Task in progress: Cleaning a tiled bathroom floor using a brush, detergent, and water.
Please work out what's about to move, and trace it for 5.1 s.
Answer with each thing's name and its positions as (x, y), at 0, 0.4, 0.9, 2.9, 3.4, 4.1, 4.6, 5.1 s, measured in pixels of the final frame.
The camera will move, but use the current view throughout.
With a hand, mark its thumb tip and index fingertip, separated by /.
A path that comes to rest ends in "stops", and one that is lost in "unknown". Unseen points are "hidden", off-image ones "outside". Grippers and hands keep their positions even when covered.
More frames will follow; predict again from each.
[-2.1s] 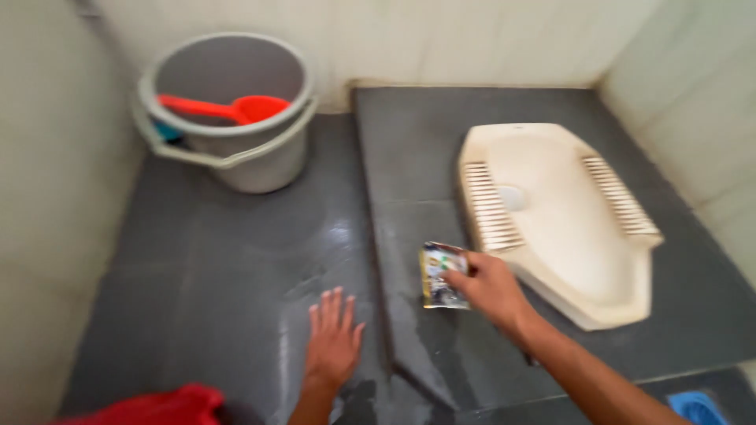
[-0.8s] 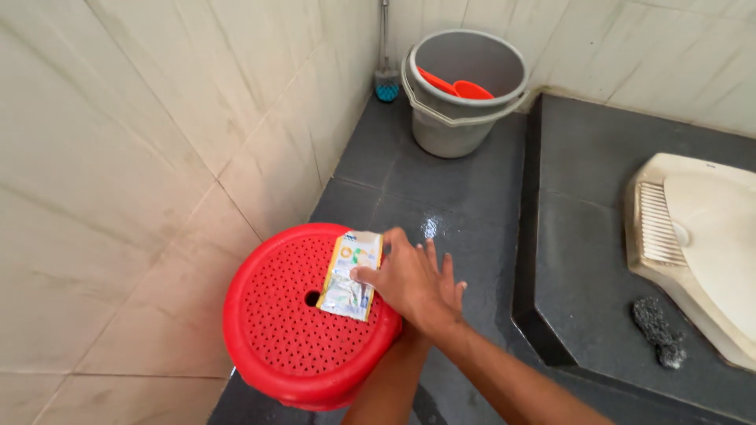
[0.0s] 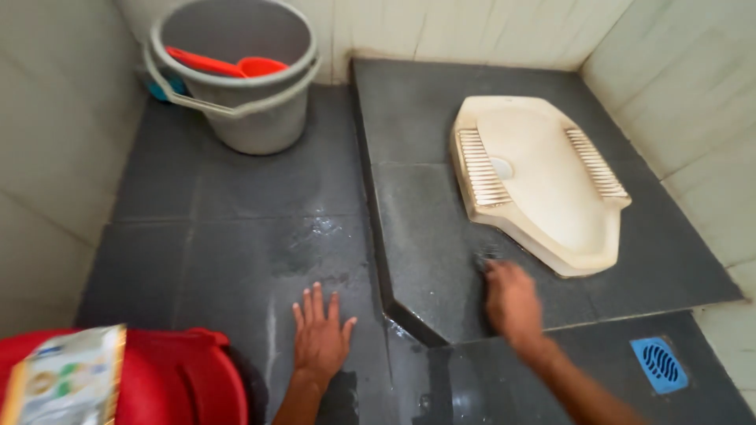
steel wool scrubber: (489, 261) (407, 214) (402, 154) (383, 110) (377, 117) (411, 172) (436, 173) (434, 173)
left hand: (352, 317)/(330, 292) (366, 279)/(351, 247) (369, 266)/(353, 234) (359, 236)/(356, 223) (371, 244)/(357, 212) (374, 230)/(362, 203) (331, 282)/(313, 257) (304, 309)/(277, 290)
right hand: (490, 274)/(485, 265) (420, 230)/(413, 214) (419, 179)/(408, 160) (400, 133)/(397, 119) (397, 134)/(393, 121) (426, 198)/(423, 177) (444, 195)/(445, 185) (443, 194)/(443, 184)

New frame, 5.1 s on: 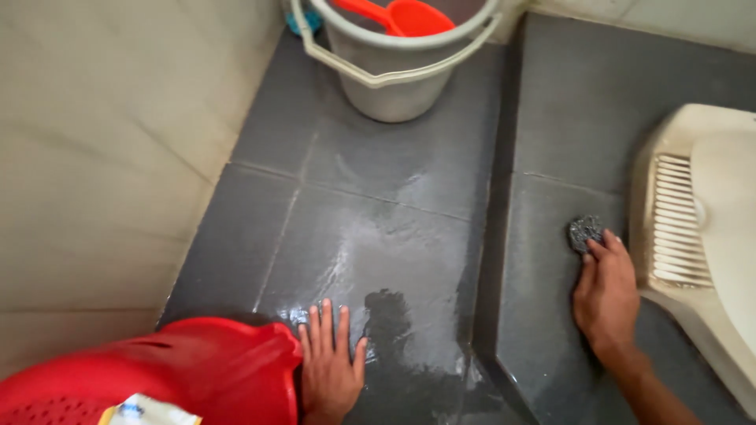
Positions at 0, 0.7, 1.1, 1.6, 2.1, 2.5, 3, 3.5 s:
steel wool scrubber: (587, 234) (411, 237) (338, 253) (447, 175) (286, 211) (253, 242) (385, 293) (422, 314)
left hand: (360, 338)/(337, 306) (350, 328)/(335, 298) (357, 330)/(339, 298) (360, 321)/(348, 299) (357, 312)/(350, 300) (365, 322)/(345, 292) (358, 321)/(346, 287) (353, 339)/(341, 307)
right hand: (586, 257)/(591, 243) (399, 272)/(400, 253) (367, 263)/(369, 241) (413, 207)/(420, 192) (311, 224)/(304, 199) (283, 242)/(270, 224) (406, 324)/(412, 294) (415, 347)/(427, 314)

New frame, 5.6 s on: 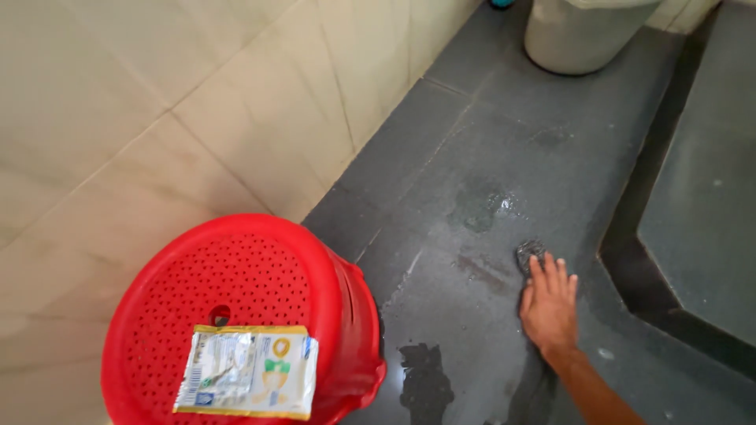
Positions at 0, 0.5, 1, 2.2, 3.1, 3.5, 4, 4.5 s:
steel wool scrubber: (532, 257) (461, 278) (423, 296) (423, 297) (303, 294) (300, 253) (385, 173) (411, 229)
red plastic stool: (236, 321) (236, 321) (236, 321) (138, 419) (148, 400) (224, 356) hidden hidden
right hand: (528, 284)/(535, 259) (462, 308)/(466, 280) (429, 328)/(429, 297) (427, 327)/(428, 298) (319, 333)/(302, 305) (310, 281)/(300, 267) (363, 212)/(360, 196) (431, 235)/(427, 213)

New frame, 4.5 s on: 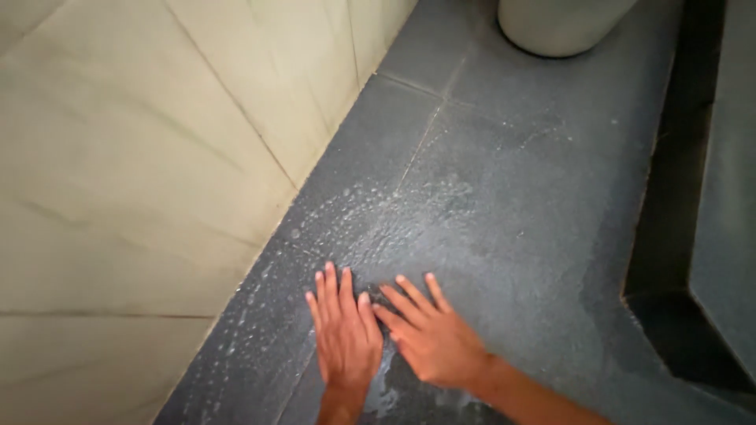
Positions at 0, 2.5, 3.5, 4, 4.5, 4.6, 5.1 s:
steel wool scrubber: (377, 297) (393, 101) (594, 58) (569, 110) (601, 194) (545, 209) (600, 185)
left hand: (363, 298)/(343, 272) (409, 222)/(400, 207) (397, 244)/(393, 231) (417, 220)/(399, 190) (424, 208)/(408, 170) (427, 207)/(411, 170) (417, 277)/(399, 238)
right hand: (406, 303)/(396, 272) (405, 128)/(394, 106) (586, 71)/(606, 52) (550, 129)/(567, 110) (549, 219)/(557, 202) (539, 251)/(546, 228) (582, 209)/(602, 185)

